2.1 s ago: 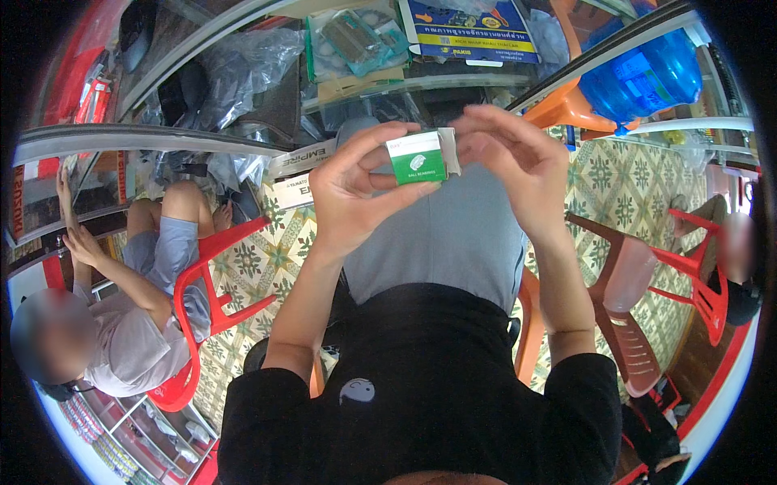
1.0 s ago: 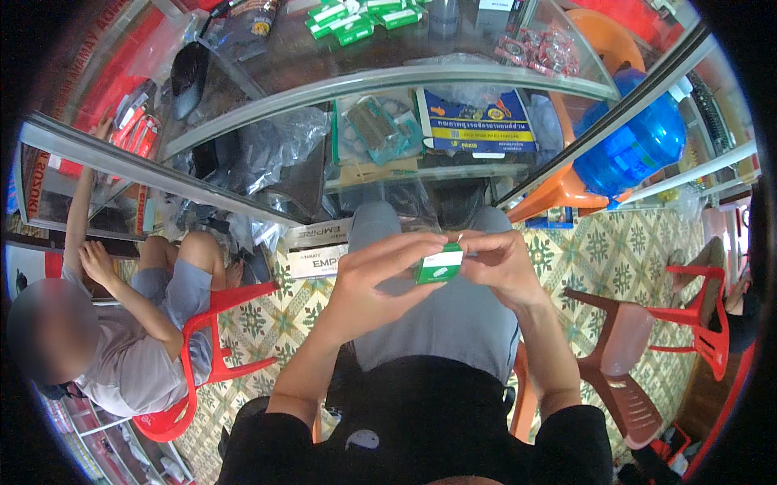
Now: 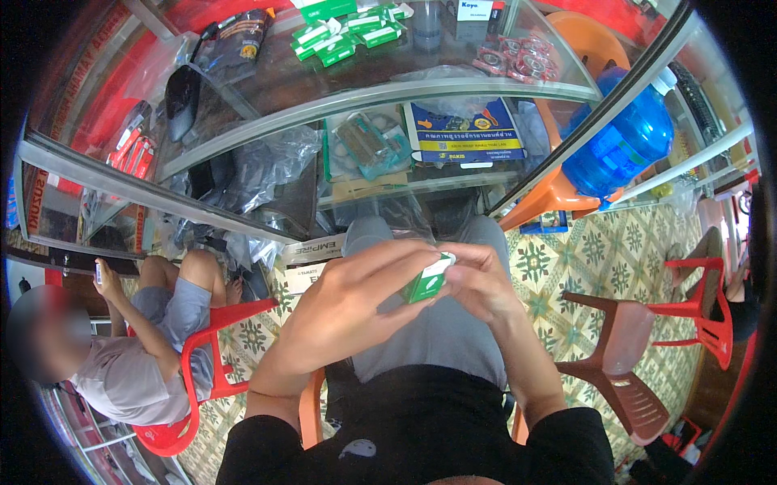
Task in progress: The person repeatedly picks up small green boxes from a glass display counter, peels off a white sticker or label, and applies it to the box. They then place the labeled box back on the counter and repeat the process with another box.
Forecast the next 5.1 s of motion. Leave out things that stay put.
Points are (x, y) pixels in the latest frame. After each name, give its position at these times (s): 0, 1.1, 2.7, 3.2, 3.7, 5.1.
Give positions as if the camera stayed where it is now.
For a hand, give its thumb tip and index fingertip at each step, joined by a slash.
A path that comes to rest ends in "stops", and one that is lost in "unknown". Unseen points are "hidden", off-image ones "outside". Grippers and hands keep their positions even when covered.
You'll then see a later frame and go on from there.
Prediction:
small green and white box: (429, 280) (434, 266) (376, 244) (389, 273) (384, 277) (383, 297)
left hand: (428, 299)/(440, 256) (435, 285)/(447, 244) (376, 261)/(363, 228) (389, 285)/(380, 263) (359, 272)/(374, 264) (369, 285)/(391, 270)
right hand: (448, 270)/(430, 251) (456, 262)/(440, 251) (509, 49)/(492, 33) (535, 57)/(507, 35) (469, 318)/(468, 301) (391, 323)/(397, 310)

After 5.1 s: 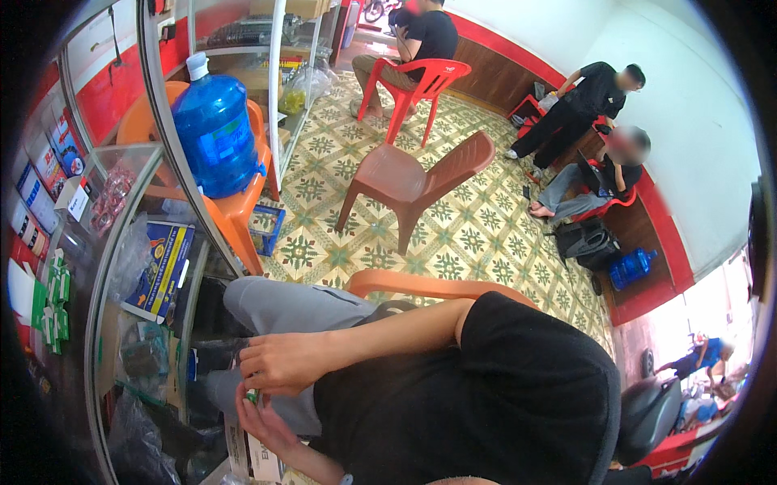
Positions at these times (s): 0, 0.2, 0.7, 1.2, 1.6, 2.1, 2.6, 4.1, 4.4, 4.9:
small green and white box: (253, 395) (254, 398) (259, 398) (259, 393) (266, 389) (271, 393) (268, 388) stops
left hand: (243, 404)/(238, 382) (243, 405)/(240, 384) (255, 406)/(245, 388) (266, 402)/(247, 386) (264, 396)/(247, 382) (279, 399)/(256, 386) (283, 392)/(261, 391) (277, 388)/(255, 385) stops
right hand: (271, 395)/(259, 387) (271, 396)/(258, 389) (274, 395)/(260, 390) (275, 390)/(266, 386) (272, 381)/(264, 379) (275, 384)/(262, 381) (274, 377)/(257, 375) (269, 373)/(253, 373) stops

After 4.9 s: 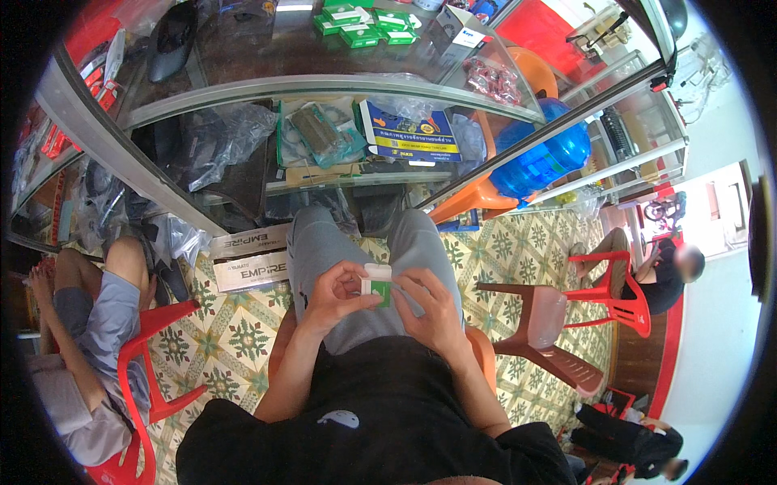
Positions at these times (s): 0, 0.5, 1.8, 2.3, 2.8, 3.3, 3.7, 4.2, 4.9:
small green and white box: (376, 289) (376, 289) (371, 284) (353, 266) (345, 256) (354, 269) stops
plastic-wrapped ring part: hidden hidden hidden hidden hidden (391, 257) (376, 260) (381, 263) (375, 258)
left hand: (374, 300)/(365, 277) (374, 301)/(366, 276) (367, 293)/(362, 266) (347, 272)/(342, 244) (341, 265)/(327, 231) (350, 274)/(353, 249) (360, 277)/(355, 251) (360, 278)/(356, 253) (365, 282)/(360, 257)
right hand: (400, 293)/(399, 280) (399, 293)/(399, 279) (407, 286)/(408, 270) (463, 116)/(485, 85) (468, 104)/(472, 85) (400, 256)/(395, 237) (381, 266)/(383, 250) (387, 264)/(388, 254) (382, 263)/(383, 248)

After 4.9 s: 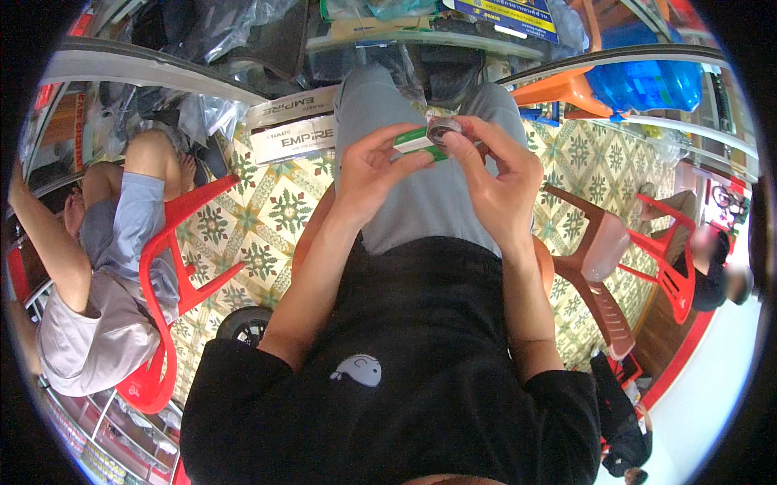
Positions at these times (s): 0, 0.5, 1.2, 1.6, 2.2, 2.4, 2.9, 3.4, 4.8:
small green and white box: (419, 143) (418, 139) (417, 141) (408, 135) (420, 143) (423, 147) (422, 153) (421, 154) (432, 167)
left hand: (424, 161)/(422, 127) (421, 157)/(418, 123) (420, 156)/(419, 123) (410, 151)/(411, 120) (428, 163)/(419, 124) (432, 165)/(410, 120) (433, 171)/(415, 138) (434, 169)/(429, 145) (421, 152)/(428, 144)
right hand: (451, 140)/(455, 120) (456, 147)/(459, 129) (446, 150)/(447, 130) (437, 157)/(435, 136) (446, 156)/(442, 141) (447, 161)/(443, 141) (445, 163)/(442, 142) (443, 161)/(439, 146) (452, 159)/(447, 149)

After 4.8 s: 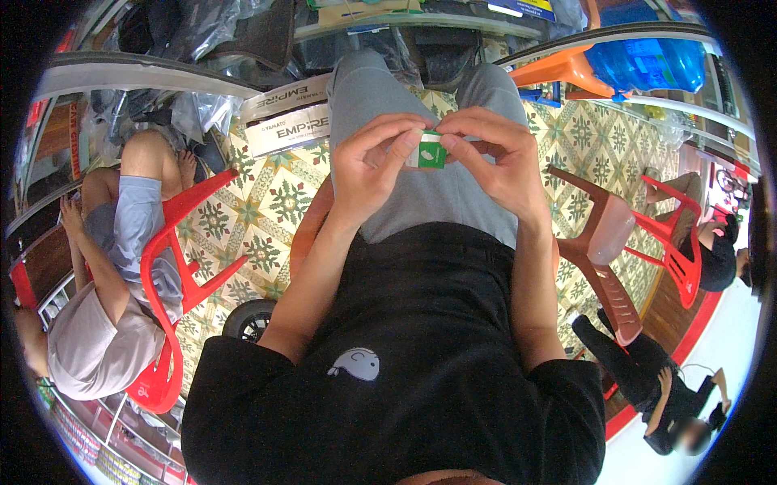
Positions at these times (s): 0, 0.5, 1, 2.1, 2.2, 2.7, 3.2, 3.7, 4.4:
small green and white box: (426, 150) (422, 151) (424, 150) (430, 145) (429, 145) (421, 152) (412, 142) (347, 57) hidden
left hand: (413, 136)/(421, 127) (403, 126)/(414, 112) (407, 134)/(415, 115) (432, 178)/(432, 116) (433, 180)/(432, 113) (419, 178)/(413, 125) (415, 174)/(411, 124) (371, 75)/(346, 26) unknown
right hand: (446, 141)/(440, 130) (444, 139)/(436, 131) (445, 139)/(438, 129) (447, 145)/(440, 122) (446, 158)/(439, 121) (438, 182)/(434, 133) (439, 167)/(431, 119) (457, 119)/(454, 92) (480, 93)/(476, 87)

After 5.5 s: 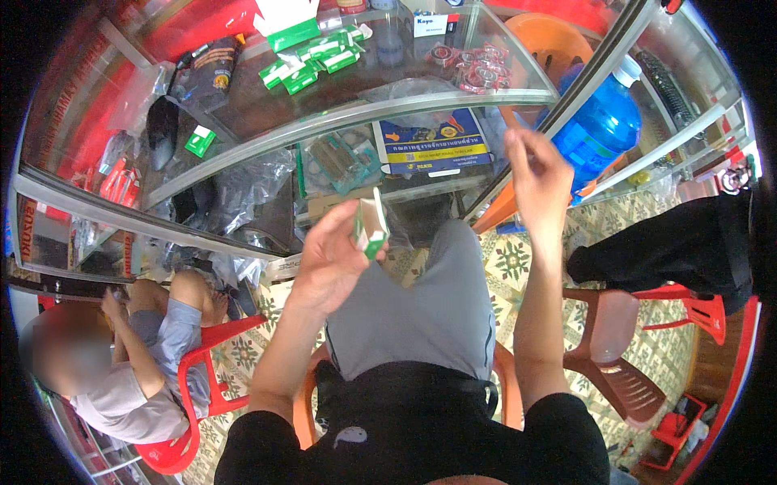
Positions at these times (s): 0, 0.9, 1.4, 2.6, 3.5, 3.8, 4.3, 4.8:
small green and white box: (370, 228) (362, 249) (375, 260) (382, 259) (377, 261) (380, 262) (383, 267) (388, 269)
plastic-wrapped ring part: hidden (484, 61) (378, 245) (381, 247) (385, 252) (385, 256) (386, 261) hidden
left hand: (362, 264)/(356, 195) (372, 264)/(334, 236) (388, 265)/(374, 235) (391, 271)/(369, 240) (384, 271)/(375, 247) (386, 273)/(379, 251) (389, 279)/(367, 250) (383, 275)/(378, 252)
right hand: (511, 136)/(510, 133) (485, 66)/(487, 50) (384, 256)/(382, 230) (401, 251)/(379, 235) (400, 262)/(392, 241) (400, 265)/(392, 251) stops

